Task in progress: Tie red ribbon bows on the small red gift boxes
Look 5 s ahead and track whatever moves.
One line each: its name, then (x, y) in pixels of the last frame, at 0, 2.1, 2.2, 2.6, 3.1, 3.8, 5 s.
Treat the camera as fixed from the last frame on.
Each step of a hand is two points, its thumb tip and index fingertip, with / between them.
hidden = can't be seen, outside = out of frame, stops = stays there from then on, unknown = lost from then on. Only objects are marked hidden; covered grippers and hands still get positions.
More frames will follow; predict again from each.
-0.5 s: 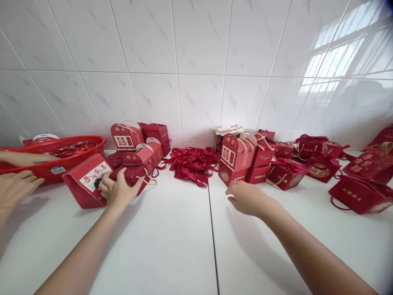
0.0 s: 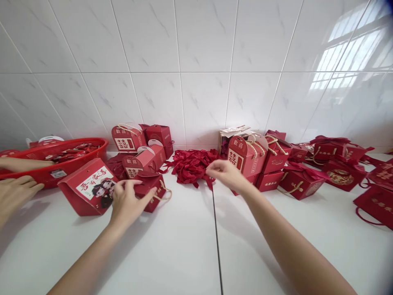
red petal-top gift box with gold rope handle: (147, 192) (192, 194) (194, 196) (196, 195) (196, 202) (196, 202) (196, 188)
red satin ribbon: (209, 180) hidden (279, 185) (253, 194) (242, 194) (237, 197) (224, 204)
left hand: (155, 189)/(143, 184) (190, 195)/(187, 181) (193, 204)/(192, 186) (194, 202)/(206, 182) (192, 212)/(209, 191) (206, 196)/(210, 194) (197, 165)/(198, 167)

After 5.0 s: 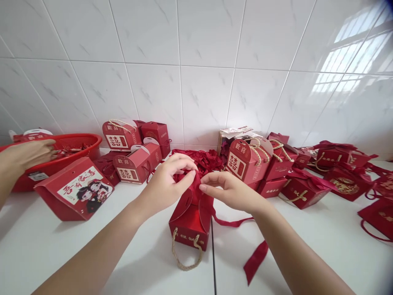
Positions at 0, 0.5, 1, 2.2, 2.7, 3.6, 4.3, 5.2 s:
red petal-top gift box with gold rope handle: (192, 220) (190, 217) (214, 222) (220, 227) (220, 227) (220, 229) (221, 229) (223, 231)
red satin ribbon: (224, 221) (253, 194) hidden (242, 226) (242, 227) (244, 227) stops
left hand: (195, 173)/(196, 174) (188, 197)/(183, 200) (202, 192)/(201, 199) (207, 206)/(208, 190) (207, 206)/(210, 194) (208, 202)/(208, 201) (209, 204)/(210, 201) (207, 202)/(206, 203)
right hand: (201, 188)/(199, 192) (329, 153)/(302, 169) unknown

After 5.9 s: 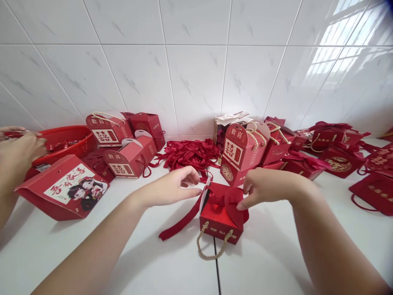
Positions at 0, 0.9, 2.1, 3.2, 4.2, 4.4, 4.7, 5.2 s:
red petal-top gift box with gold rope handle: (222, 213) (214, 206) (212, 224) stops
red satin ribbon: (212, 199) (214, 185) (226, 185) (224, 210) (238, 178) (236, 177) (231, 177) (231, 184)
left hand: (200, 189)/(196, 183) (182, 190)/(165, 195) (183, 123)/(181, 110) (193, 104)/(194, 110) (229, 138)/(213, 140) (222, 143)/(210, 141) (219, 147)/(208, 150) (220, 155)/(202, 135)
right hand: (239, 209)/(259, 203) (254, 183)/(274, 182) (258, 112)/(249, 124) (291, 57)/(262, 86) (220, 137)/(209, 152) (222, 154)/(205, 133) (221, 161)/(210, 134) (218, 175)/(204, 169)

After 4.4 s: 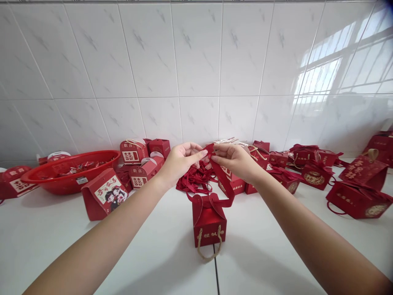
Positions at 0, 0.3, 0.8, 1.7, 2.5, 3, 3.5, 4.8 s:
red satin ribbon: (218, 170) (216, 170) (215, 171) (207, 170) (204, 205) (205, 205) (206, 204) (208, 208)
left hand: (210, 153)/(206, 153) (209, 154)/(205, 157) (209, 158)/(202, 151) (190, 163)/(190, 157) (194, 205)/(192, 199) (200, 207)/(194, 197) (199, 207)/(189, 209) (199, 212)/(208, 208)
right hand: (211, 158)/(203, 149) (210, 161)/(206, 150) (207, 163)/(203, 163) (226, 164)/(217, 161) (214, 209)/(208, 188) (209, 208)/(202, 190) (216, 202)/(221, 196) (212, 212)/(212, 214)

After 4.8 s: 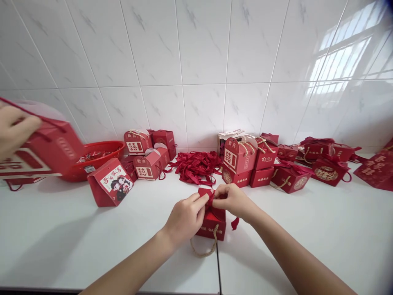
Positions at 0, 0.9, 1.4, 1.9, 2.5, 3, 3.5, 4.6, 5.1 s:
red petal-top gift box with gold rope handle: (212, 218) (214, 219) (212, 217) (213, 219) (213, 219) (216, 219) (302, 203) (333, 200) (333, 200)
red satin ribbon: (211, 200) (210, 202) (209, 202) (210, 204) (210, 204) (213, 206) (299, 182) (335, 187) (335, 187)
red satin ribbon: hidden hidden hidden hidden hidden hidden hidden (240, 182) (277, 200)
left hand: (201, 203)/(211, 200) (205, 202)/(209, 208) (204, 195)/(200, 205) (208, 197)/(199, 207) (200, 199)/(192, 212) (205, 203)/(199, 207) (183, 196)/(185, 193) (218, 175)/(217, 168) (245, 163)/(225, 147)
right hand: (214, 204)/(215, 206) (217, 206)/(216, 209) (224, 199)/(224, 202) (219, 192)/(223, 203) (222, 200)/(230, 209) (223, 235)/(217, 193) (279, 180)/(300, 167) (254, 181)/(252, 174) unknown

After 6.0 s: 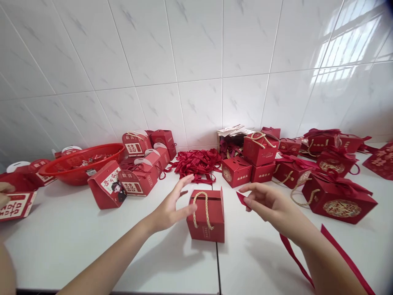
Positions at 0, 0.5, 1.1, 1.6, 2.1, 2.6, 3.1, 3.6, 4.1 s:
red satin ribbon: (292, 250) (270, 236) (263, 232) (248, 233) (279, 227) (232, 222) (227, 224) stops
left hand: (196, 206)/(195, 177) (201, 238)/(207, 233) (218, 196)/(222, 193) (210, 178)/(210, 180) (193, 195)/(191, 190) (196, 195)/(195, 192) (196, 195)/(193, 193) (194, 197)/(193, 194) (195, 193)/(193, 196)
right hand: (243, 197)/(239, 194) (233, 195)/(233, 192) (226, 193)/(226, 188) (216, 188)/(212, 195) (329, 156)/(302, 165) (206, 188)/(209, 198) (200, 183)/(201, 191) (197, 189)/(200, 198) (196, 192)/(203, 201)

